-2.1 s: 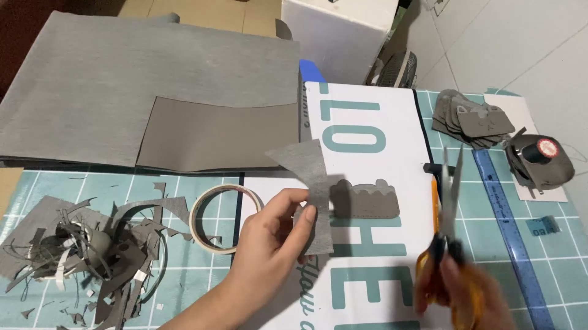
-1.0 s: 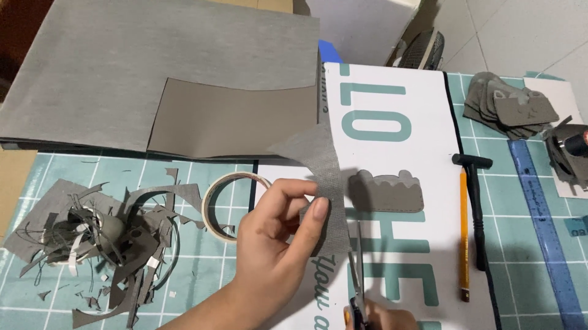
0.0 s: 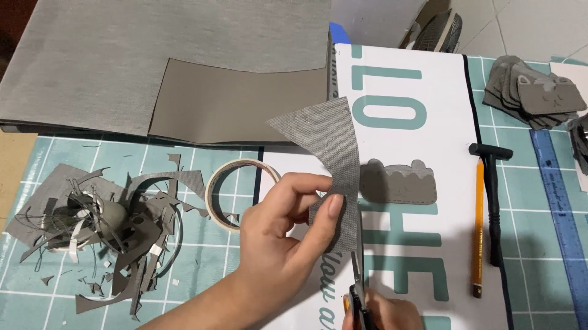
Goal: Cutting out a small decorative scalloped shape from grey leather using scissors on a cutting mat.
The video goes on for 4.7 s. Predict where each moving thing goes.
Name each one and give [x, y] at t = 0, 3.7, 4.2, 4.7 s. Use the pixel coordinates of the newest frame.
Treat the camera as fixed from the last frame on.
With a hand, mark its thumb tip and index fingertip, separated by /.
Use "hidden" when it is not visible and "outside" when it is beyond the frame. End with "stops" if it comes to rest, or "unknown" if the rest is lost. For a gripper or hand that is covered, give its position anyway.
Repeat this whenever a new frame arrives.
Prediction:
curved grey leather offcut: [341, 165] [323, 159] [326, 160] [328, 159]
left hand: [333, 203]/[331, 195] [312, 196]/[314, 187] [318, 199]/[317, 188] [320, 198]/[319, 189]

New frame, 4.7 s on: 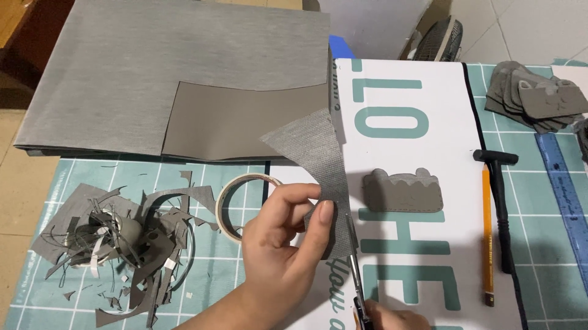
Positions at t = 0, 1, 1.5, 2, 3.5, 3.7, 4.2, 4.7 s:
orange-handled scissors: [358, 293] [358, 292] [387, 293] [417, 295] outside outside outside [432, 324]
curved grey leather offcut: [329, 172] [328, 171] [327, 169] [334, 174] [397, 252] [399, 252] [396, 250] [395, 245]
left hand: [323, 210]/[322, 202] [322, 209]/[321, 199] [321, 206]/[322, 198] [324, 198]/[327, 200] [375, 254]/[383, 265] [373, 254]/[382, 264] [371, 251]/[383, 263] [370, 250]/[381, 259]
right hand: [363, 302]/[369, 325] outside/[359, 314] unknown

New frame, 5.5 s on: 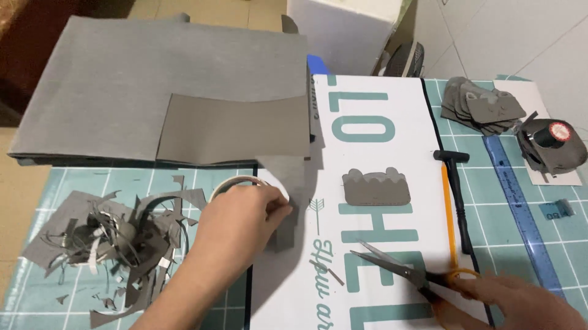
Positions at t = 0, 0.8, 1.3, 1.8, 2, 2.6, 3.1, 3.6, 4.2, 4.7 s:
orange-handled scissors: [413, 275] [405, 285] stops
thin grey leather strip: [336, 277] [333, 276] [332, 275] [398, 209] [401, 196] [395, 191] [395, 192] [404, 177] [398, 188] [397, 195]
thin grey leather strip: hidden hidden hidden hidden hidden hidden hidden [332, 252] [338, 256] [344, 219]
left hand: [282, 209]/[278, 218] [311, 268]/[312, 271] [305, 265]/[315, 268] [340, 266]/[331, 265] [344, 261]/[345, 257] [361, 263]/[362, 212] [357, 235]/[355, 212] [335, 258]/[330, 245] [314, 242]/[326, 253] [341, 223]/[334, 220]
right hand: [444, 316]/[454, 280] [364, 299]/[364, 278] [348, 272]/[349, 279] [410, 218]/[409, 215] [407, 194]/[403, 192] [402, 192]/[397, 194] [403, 195]/[399, 199] [413, 184]/[410, 186] [405, 192]/[400, 190] [404, 193]/[403, 196]

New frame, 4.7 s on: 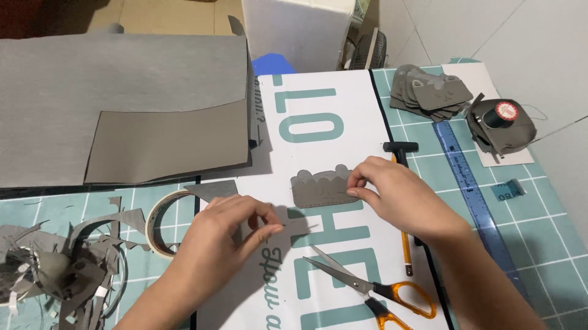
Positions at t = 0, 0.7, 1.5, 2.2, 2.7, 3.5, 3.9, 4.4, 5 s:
thin grey leather strip: [346, 192] [345, 194] [344, 193] [348, 190] [341, 194] [357, 178] [347, 192] [349, 188] [321, 210]
thin grey leather strip: [284, 226] [308, 194] [311, 195] [314, 198] [314, 199] [311, 182] [315, 188] [309, 195] [309, 209]
left hand: [280, 231]/[273, 228] [294, 194]/[302, 190] [296, 203]/[302, 197] [302, 202]/[306, 190] [299, 203]/[303, 198] [304, 185]/[305, 187] [307, 191]/[309, 187] [304, 190]/[294, 196] [299, 212]/[308, 208]
right hand: [353, 190]/[353, 193] [360, 193]/[355, 191] [359, 190]/[349, 188] [360, 188]/[353, 181] [353, 192]/[343, 187] [363, 181]/[360, 179] [355, 189]/[356, 192] [362, 179]/[356, 187] [333, 216]/[335, 210]

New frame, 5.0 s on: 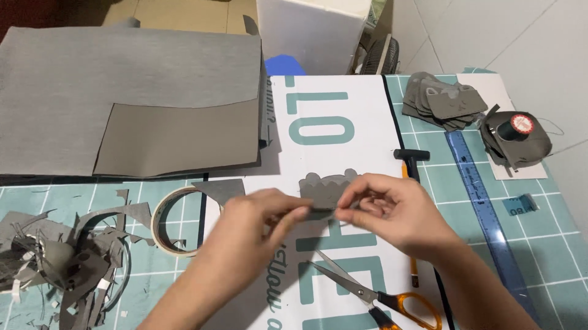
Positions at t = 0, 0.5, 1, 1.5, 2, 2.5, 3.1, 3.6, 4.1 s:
orange-handled scissors: [365, 293] [365, 293] [369, 296] [400, 276] [355, 263] [429, 227] [433, 177] [404, 187] [389, 189]
thin grey leather strip: [327, 212] [315, 201] [304, 188] [307, 189] [311, 197] [323, 231] [342, 231] [337, 239] [333, 245]
left hand: [305, 212]/[315, 208] [311, 208]/[318, 190] [299, 194]/[305, 189] [303, 196]/[308, 192] [304, 202]/[311, 199] [318, 222]/[316, 217] [337, 237]/[335, 238] [329, 242]/[334, 246] [335, 251]/[330, 258]
right hand: [339, 218]/[341, 212] [386, 240]/[393, 232] outside/[419, 316] outside/[420, 293] [357, 270]/[350, 300] [350, 253]/[367, 251] [357, 222]/[373, 214] [348, 237]/[361, 227] [340, 244]/[354, 244]

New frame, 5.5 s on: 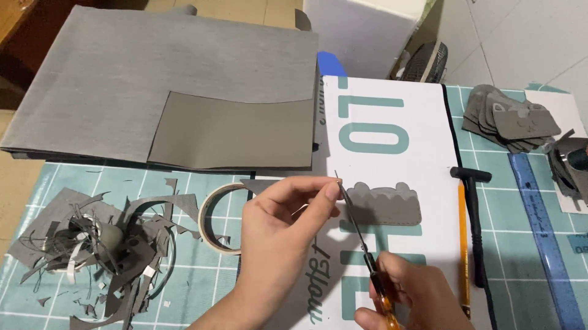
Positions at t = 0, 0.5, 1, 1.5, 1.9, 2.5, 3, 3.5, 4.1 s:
orange-handled scissors: [365, 249] [374, 253] [374, 253] [374, 254] [375, 255] [373, 257] [371, 257] [374, 258] [373, 262]
thin grey leather strip: [340, 182] [345, 188] [344, 192] [340, 189] [341, 190] [338, 191] [336, 191] [330, 175] [353, 211]
left hand: [335, 189]/[339, 186] [339, 196]/[344, 192] [341, 198]/[344, 193] [337, 194]/[339, 193] [337, 195]/[341, 195] [335, 194]/[340, 195] [334, 196]/[337, 198] [323, 180]/[324, 175] [350, 214]/[358, 214]
right hand: [352, 317]/[377, 296] [368, 291]/[380, 308] [360, 297]/[378, 302] [380, 300]/[381, 309] [369, 291]/[378, 308] [368, 295]/[377, 315] [366, 289]/[378, 312] [368, 292]/[382, 316] [368, 308]/[370, 305]

